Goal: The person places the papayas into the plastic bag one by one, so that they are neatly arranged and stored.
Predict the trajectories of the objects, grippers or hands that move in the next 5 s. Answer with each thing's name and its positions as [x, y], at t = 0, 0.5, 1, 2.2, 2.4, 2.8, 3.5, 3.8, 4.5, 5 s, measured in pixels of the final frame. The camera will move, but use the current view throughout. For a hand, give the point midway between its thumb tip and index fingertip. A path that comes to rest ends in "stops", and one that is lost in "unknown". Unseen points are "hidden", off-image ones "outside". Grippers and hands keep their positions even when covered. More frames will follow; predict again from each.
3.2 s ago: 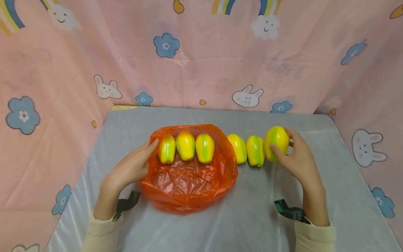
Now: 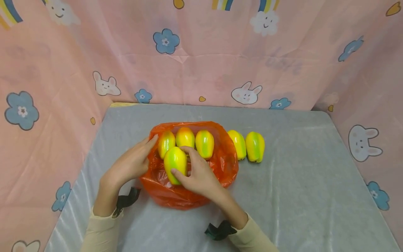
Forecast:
yellow-green papaya: [176, 165] [169, 173] [165, 177] stops
right hand: [182, 159] [175, 165] [170, 171] [169, 173] [170, 170] [173, 167] [197, 155] [226, 145] [250, 134] [255, 135]

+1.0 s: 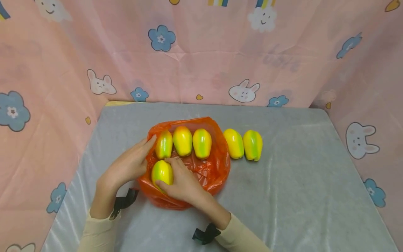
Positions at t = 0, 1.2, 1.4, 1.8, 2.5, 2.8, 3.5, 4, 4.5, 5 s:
right hand: [167, 170] [166, 173] [168, 170] [170, 167] [194, 155] [223, 144] [248, 133] [253, 133] [254, 136] [256, 138]

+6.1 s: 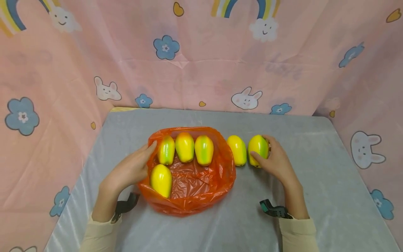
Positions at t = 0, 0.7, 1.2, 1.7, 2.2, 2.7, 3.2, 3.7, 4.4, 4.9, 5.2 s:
yellow-green papaya: [258, 150] [255, 148] [252, 146] [246, 146] [228, 150] [220, 152] [202, 159] [193, 169] [184, 179] stops
right hand: [262, 144] [261, 142] [258, 141] [252, 141] [235, 145] [225, 147] [208, 153] [198, 163] [189, 173] stops

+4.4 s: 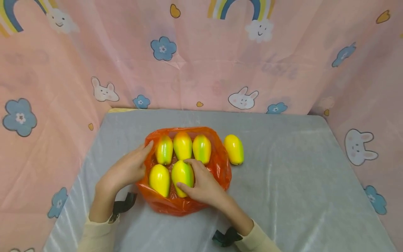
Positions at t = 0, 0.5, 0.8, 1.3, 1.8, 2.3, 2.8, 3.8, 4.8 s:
right hand: [187, 172] [188, 173] [187, 173] [193, 167] [209, 151] [231, 139] [240, 138] [238, 143] [238, 145]

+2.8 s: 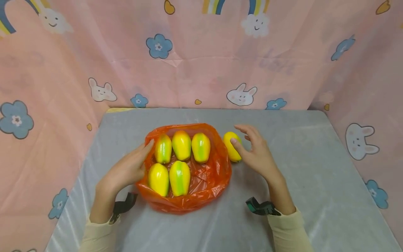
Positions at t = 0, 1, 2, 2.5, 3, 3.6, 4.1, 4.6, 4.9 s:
yellow-green papaya: [233, 146] [233, 145] [234, 146] [234, 145] [235, 143] [237, 137] [228, 140] [213, 152] [205, 159]
right hand: [238, 135] [237, 140] [237, 142] [239, 141] [241, 138] [244, 132] [236, 134] [219, 148] [211, 154]

